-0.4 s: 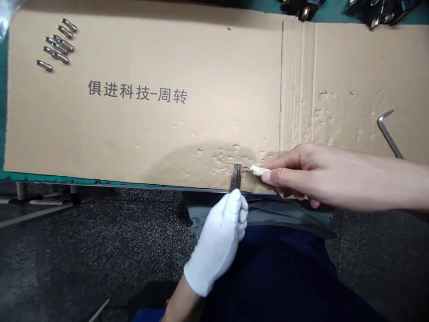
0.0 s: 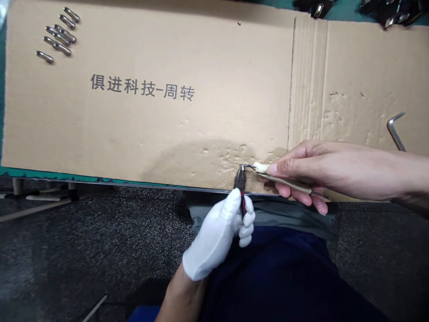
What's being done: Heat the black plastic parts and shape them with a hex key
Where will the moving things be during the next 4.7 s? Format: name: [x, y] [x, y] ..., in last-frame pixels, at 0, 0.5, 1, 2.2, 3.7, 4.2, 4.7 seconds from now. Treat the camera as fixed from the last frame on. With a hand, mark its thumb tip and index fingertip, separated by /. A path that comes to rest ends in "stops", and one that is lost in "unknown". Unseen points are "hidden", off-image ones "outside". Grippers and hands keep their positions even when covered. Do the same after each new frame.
red and black pliers: [241, 185] [240, 185] [239, 187] [236, 194] hidden hidden outside
cream-handled cutters: [271, 174] [270, 173] [270, 175] [272, 185] hidden outside hidden
small metal pin: [242, 167] [242, 167] [241, 167] [246, 176] hidden hidden outside
left hand: [238, 189]/[251, 212] [234, 188]/[249, 212] [232, 186]/[247, 211] [237, 204]/[234, 223] unknown
right hand: [265, 173]/[287, 198] [265, 174]/[283, 196] [266, 180]/[287, 199] [276, 199]/[280, 212] unknown

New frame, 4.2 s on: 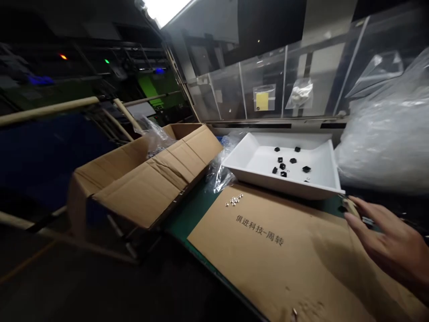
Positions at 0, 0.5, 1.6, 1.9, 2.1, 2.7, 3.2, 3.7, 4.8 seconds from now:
red and black pliers: hidden [223, 211] [226, 205] [226, 207] [226, 206] [226, 203] [237, 214] [360, 220] hidden
cream-handled cutters: [352, 208] hidden [344, 254] [255, 223] [240, 213] [234, 211] [262, 226] [333, 267] [337, 259]

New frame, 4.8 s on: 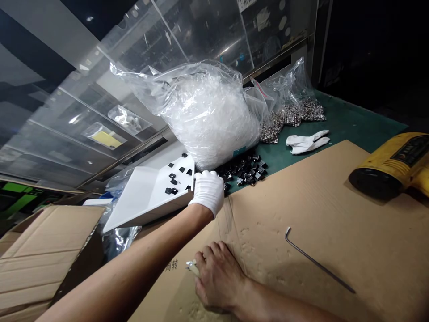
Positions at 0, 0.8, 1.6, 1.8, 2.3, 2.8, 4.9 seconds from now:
red and black pliers: hidden [189, 234] [195, 321] outside outside outside [176, 308]
cream-handled cutters: [193, 267] [205, 253] [231, 238] stops
black plastic plug part: hidden [201, 207] [204, 291] [185, 317] [193, 308] [202, 309] [185, 275]
left hand: [218, 187]/[217, 185] [194, 238]/[200, 237] outside outside outside outside [181, 308]/[186, 305]
right hand: [197, 282]/[199, 264] [209, 265]/[204, 248] [195, 320]/[182, 283] outside/[173, 310] outside/[196, 289] outside/[202, 297] unknown

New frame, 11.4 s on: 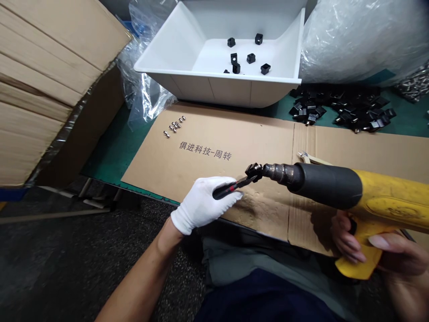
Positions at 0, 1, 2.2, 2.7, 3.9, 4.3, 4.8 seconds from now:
left hand: [239, 195]/[237, 193] [241, 195]/[239, 191] [240, 199]/[239, 199] [240, 201]/[240, 200] stops

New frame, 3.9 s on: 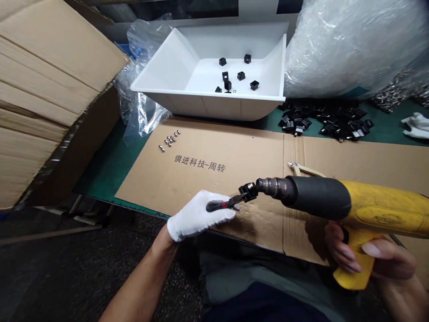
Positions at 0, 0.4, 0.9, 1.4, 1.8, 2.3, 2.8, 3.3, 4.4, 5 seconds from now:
red and black pliers: [225, 203] [225, 204] [226, 204] [223, 204] [224, 207] [224, 207] [225, 206] [241, 187] [246, 193] [246, 192]
black plastic plug part: [248, 191] [248, 192] [248, 192] [243, 193] [243, 199] [242, 202] [243, 199] [246, 172] [254, 177] [254, 176]
left hand: [236, 216]/[238, 213] [237, 215]/[238, 213] [237, 216]/[238, 213] [230, 216]/[236, 219] [229, 219]/[230, 229] [229, 221]/[225, 234] [232, 219]/[232, 227] [245, 193]/[239, 188] [251, 198]/[243, 189] [252, 198]/[243, 189]

